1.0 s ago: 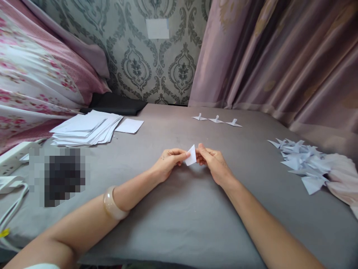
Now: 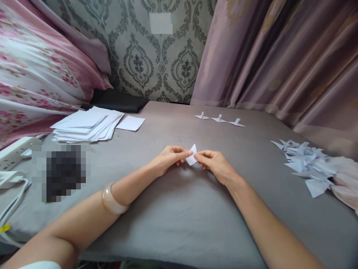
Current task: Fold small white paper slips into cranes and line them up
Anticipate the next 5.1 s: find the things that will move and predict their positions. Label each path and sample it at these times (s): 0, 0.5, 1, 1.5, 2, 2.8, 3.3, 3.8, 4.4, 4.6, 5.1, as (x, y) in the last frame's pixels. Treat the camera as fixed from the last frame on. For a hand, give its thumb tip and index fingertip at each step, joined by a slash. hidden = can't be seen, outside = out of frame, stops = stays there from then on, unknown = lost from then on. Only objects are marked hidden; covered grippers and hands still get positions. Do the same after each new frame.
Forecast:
folded white paper slip: (192, 155) (191, 148) (191, 152) (191, 151) (191, 150) (191, 150) (191, 150) (191, 150) (192, 150) (191, 150) (195, 146)
left hand: (192, 150)/(190, 156) (188, 146)/(188, 149) (186, 153)/(189, 151) (188, 148)/(188, 151) (187, 147)/(186, 150) (187, 150)/(191, 152) (181, 152)/(190, 153) (182, 153)/(190, 154) (187, 155)/(193, 153) (194, 160)/(191, 155) (191, 146)/(189, 150)
right hand: (194, 155)/(193, 158) (197, 147)/(193, 150) (198, 155)/(193, 152) (196, 149)/(194, 153) (195, 148)/(196, 152) (197, 149)/(191, 149) (207, 156)/(194, 151) (203, 156)/(193, 153) (205, 155)/(194, 151) (204, 156)/(193, 152) (203, 150)/(198, 148)

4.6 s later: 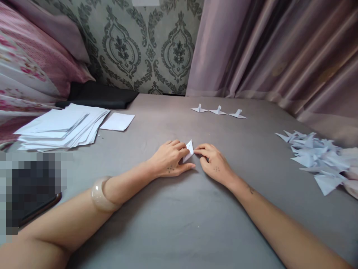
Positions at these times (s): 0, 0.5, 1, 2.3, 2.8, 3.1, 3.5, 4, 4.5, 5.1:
left hand: (193, 164)/(189, 156) (188, 147)/(187, 152) (190, 146)/(191, 147) (184, 157)/(186, 158) (184, 153)/(184, 156) (184, 154)/(183, 157) (184, 153)/(183, 157) (185, 153)/(182, 156) (186, 153)/(182, 155) (186, 157)/(186, 161)
right hand: (204, 157)/(191, 153) (203, 151)/(197, 148) (195, 149)/(193, 152) (196, 158)/(193, 160) (195, 154)/(195, 159) (195, 154)/(197, 159) (197, 154)/(197, 160) (196, 155)/(196, 160) (195, 155)/(194, 152) (197, 161)/(189, 158)

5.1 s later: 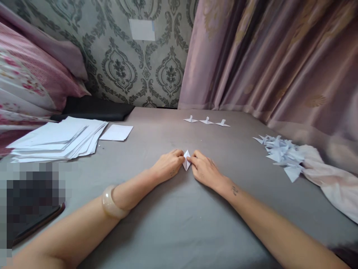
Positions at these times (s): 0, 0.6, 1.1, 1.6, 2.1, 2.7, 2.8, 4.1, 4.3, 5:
folded white paper slip: (186, 160) (188, 161) (188, 161) (187, 163) (187, 162) (186, 163) (186, 163) (186, 161) (190, 150) (192, 153)
left hand: (184, 161)/(183, 165) (182, 165)/(184, 166) (176, 165)/(188, 166) (179, 165)/(187, 165) (171, 160)/(186, 164) (172, 166)/(186, 174) (172, 166)/(186, 174) (183, 158)/(182, 156) (182, 149)/(181, 145) (188, 156)/(188, 151)
right hand: (194, 163)/(187, 162) (189, 157)/(184, 155) (188, 157)/(185, 155) (187, 158)/(186, 156) (187, 158)/(186, 155) (189, 164)/(186, 155) (189, 165)/(186, 155) (189, 157)/(190, 161) (194, 151)/(194, 153) (196, 152)/(194, 151)

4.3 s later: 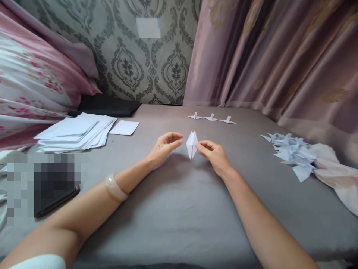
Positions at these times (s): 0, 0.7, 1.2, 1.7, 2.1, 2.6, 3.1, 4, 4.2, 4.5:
left hand: (184, 142)/(183, 139) (188, 148)/(189, 144) (187, 148)/(189, 145) (189, 148)/(188, 147) (188, 147)/(188, 147) (190, 150)/(189, 149) (191, 148)/(186, 148) (191, 148)/(190, 150) stops
right hand: (195, 145)/(195, 147) (197, 146)/(195, 145) (197, 146)/(195, 146) (192, 148)/(191, 149) (192, 149)/(190, 149) (191, 150)/(191, 152) (188, 152)/(187, 150) (189, 149)/(191, 153) (189, 150)/(188, 151) (190, 151)/(191, 154)

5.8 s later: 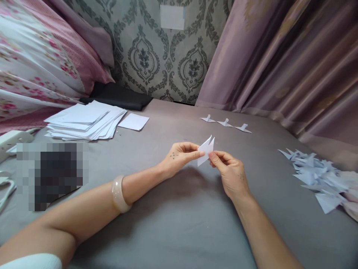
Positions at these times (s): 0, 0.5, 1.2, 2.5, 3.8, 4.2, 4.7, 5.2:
folded white paper slip: (205, 150) (205, 154) (205, 160) (203, 153) (197, 155) stops
left hand: (206, 154)/(204, 153) (206, 156)/(205, 156) (210, 162)/(206, 163) (204, 156)/(203, 154) (190, 152)/(196, 153) (190, 154)/(196, 154) (194, 150)/(194, 153) (196, 150)/(192, 154)
right hand: (210, 154)/(209, 154) (207, 155)/(206, 154) (213, 154)/(211, 155) (205, 159)/(205, 151) (203, 154)/(198, 153) (204, 157)/(198, 156) (203, 152)/(201, 156) (201, 152)/(201, 155)

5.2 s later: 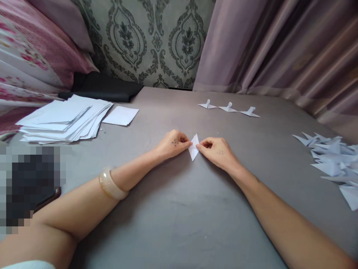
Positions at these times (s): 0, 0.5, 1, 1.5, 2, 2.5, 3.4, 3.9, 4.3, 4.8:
folded white paper slip: (194, 147) (194, 148) (193, 148) (193, 148) (194, 148) (195, 145) (196, 137) (199, 139) (196, 150) (199, 154)
left hand: (192, 144)/(189, 149) (192, 145)/(186, 149) (189, 145)/(188, 142) (182, 154)/(188, 154) (186, 150)/(192, 150) (202, 155)/(195, 148) (190, 137)/(191, 142) (194, 140)/(195, 143) (195, 145)/(195, 145) (190, 150)/(196, 150)
right hand: (199, 145)/(199, 150) (198, 146)/(199, 150) (199, 146)/(200, 148) (202, 152)/(193, 149) (204, 153)/(194, 151) (211, 146)/(203, 145) (203, 143)/(199, 142) (202, 138)/(203, 135) (200, 145)/(201, 142) (200, 149)/(199, 147)

